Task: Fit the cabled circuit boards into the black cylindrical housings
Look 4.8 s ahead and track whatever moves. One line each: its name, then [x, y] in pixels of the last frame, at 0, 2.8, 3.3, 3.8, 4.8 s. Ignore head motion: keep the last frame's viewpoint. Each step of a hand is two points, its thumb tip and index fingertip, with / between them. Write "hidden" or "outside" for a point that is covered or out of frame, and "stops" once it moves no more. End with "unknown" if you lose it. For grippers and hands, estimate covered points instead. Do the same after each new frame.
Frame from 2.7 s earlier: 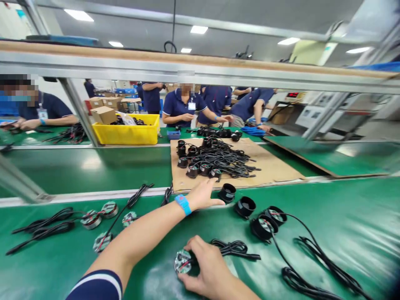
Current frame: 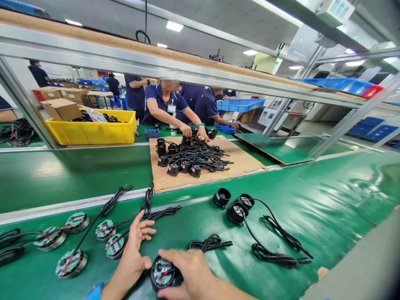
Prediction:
shallow blue plastic tray: hidden [319, 205] [317, 216] [307, 207] [307, 207]
pair of black housings with cabled boards fitted: [241, 209] [241, 209] [241, 209] [240, 210] [370, 229]
right hand: outside/[163, 253] [274, 208]/[277, 203] [264, 203]/[267, 205] [233, 224]/[234, 203] [379, 231]/[354, 216]

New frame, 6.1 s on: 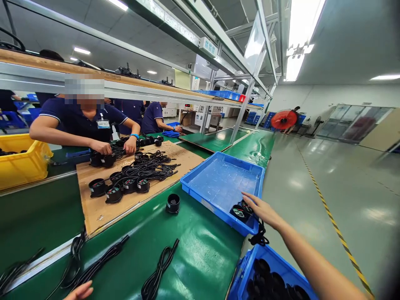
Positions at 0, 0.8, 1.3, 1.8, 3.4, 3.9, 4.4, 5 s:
black cylindrical housing: [173, 203] [173, 203] [173, 203] [173, 203] [173, 203] [173, 203] [134, 264] [117, 282]
pair of black housings with cabled boards fitted: [242, 211] [228, 210] [228, 211] [234, 216] stops
round circuit board with cable: hidden hidden outside outside outside [6, 206] outside hidden
right hand: [243, 196]/[240, 194] [233, 202]/[234, 192] [216, 206]/[223, 213] outside/[142, 281] unknown

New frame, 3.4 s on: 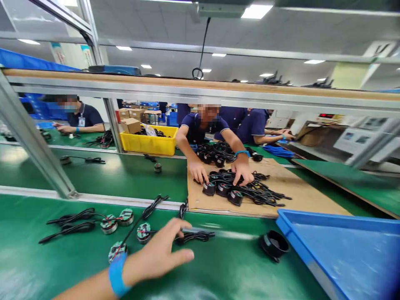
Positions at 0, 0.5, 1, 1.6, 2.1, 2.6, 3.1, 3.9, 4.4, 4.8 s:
black cylindrical housing: [274, 245] [274, 245] [220, 261] [210, 264] [210, 264] [210, 264] [210, 264] [202, 266] [204, 266] [197, 273]
round circuit board with cable: [157, 167] [166, 162] [168, 164] outside outside [195, 293] [199, 289] [190, 227] [196, 259] [190, 264]
left hand: [190, 251]/[190, 226] [171, 166]/[169, 163] [167, 165]/[166, 159] outside/[212, 290] outside/[205, 295] outside outside/[195, 271] [214, 296]/[210, 251] [220, 298]/[211, 259] outside/[203, 255]

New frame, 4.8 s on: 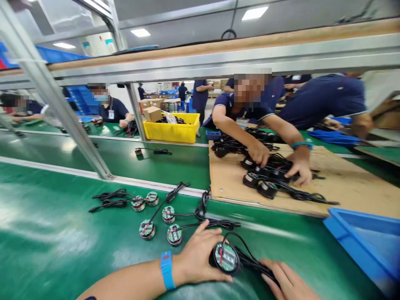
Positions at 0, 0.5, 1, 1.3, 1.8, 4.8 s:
black cylindrical housing: [224, 259] [236, 282] [239, 285] [239, 280] [237, 282] hidden
round circuit board with cable: [225, 257] [240, 279] [247, 284] [253, 283] [251, 283] hidden
round circuit board with cable: [139, 153] [139, 153] [139, 153] [139, 153] [139, 153] [186, 151]
left hand: [240, 297]/[229, 244] outside/[239, 254] outside/[242, 255] outside/[244, 260] outside/[243, 264] [190, 153]/[188, 149]

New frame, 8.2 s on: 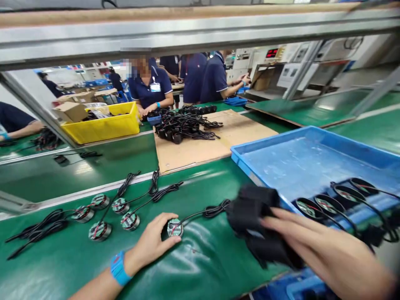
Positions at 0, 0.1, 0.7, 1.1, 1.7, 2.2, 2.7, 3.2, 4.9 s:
round circuit board with cable: [175, 227] [175, 232] [174, 236] [187, 230] [175, 228] [173, 234] [180, 223] [180, 227] [394, 164]
bunch of black cylindrical housings: [262, 225] [217, 187] [201, 179] stops
black cylindrical housing: hidden [204, 186] [184, 183] [178, 198] [172, 232] [168, 231] [178, 224] [180, 228] [387, 169]
left hand: [179, 236]/[177, 216] [181, 242]/[180, 222] [178, 200]/[172, 175] [183, 210]/[180, 190] [181, 249]/[180, 220] [175, 245]/[170, 214] [186, 245]/[180, 212] [188, 249]/[184, 214] unknown
right hand: [259, 216]/[238, 208] [229, 193]/[212, 191] [178, 259]/[173, 224] [191, 237]/[185, 218] [178, 240]/[173, 217] [195, 232]/[192, 217] [206, 227]/[208, 224] [204, 228]/[207, 224] [368, 158]/outside

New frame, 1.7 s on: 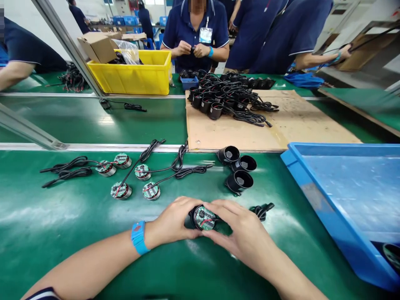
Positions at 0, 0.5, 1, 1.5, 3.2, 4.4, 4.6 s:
round circuit board with cable: [204, 217] [200, 222] [211, 214] [210, 219] outside hidden hidden
black cylindrical housing: [196, 217] [200, 223] [210, 216] [210, 220] outside hidden hidden
round circuit board with cable: [105, 104] [105, 104] [105, 104] [105, 104] hidden [160, 91] [179, 95]
left hand: [202, 236]/[206, 208] [202, 236]/[203, 203] [214, 239]/[212, 201] [215, 244]/[214, 204] unknown
right hand: [206, 231]/[204, 206] [226, 228]/[224, 211] [250, 235]/[248, 228] [249, 236]/[247, 229] outside unknown

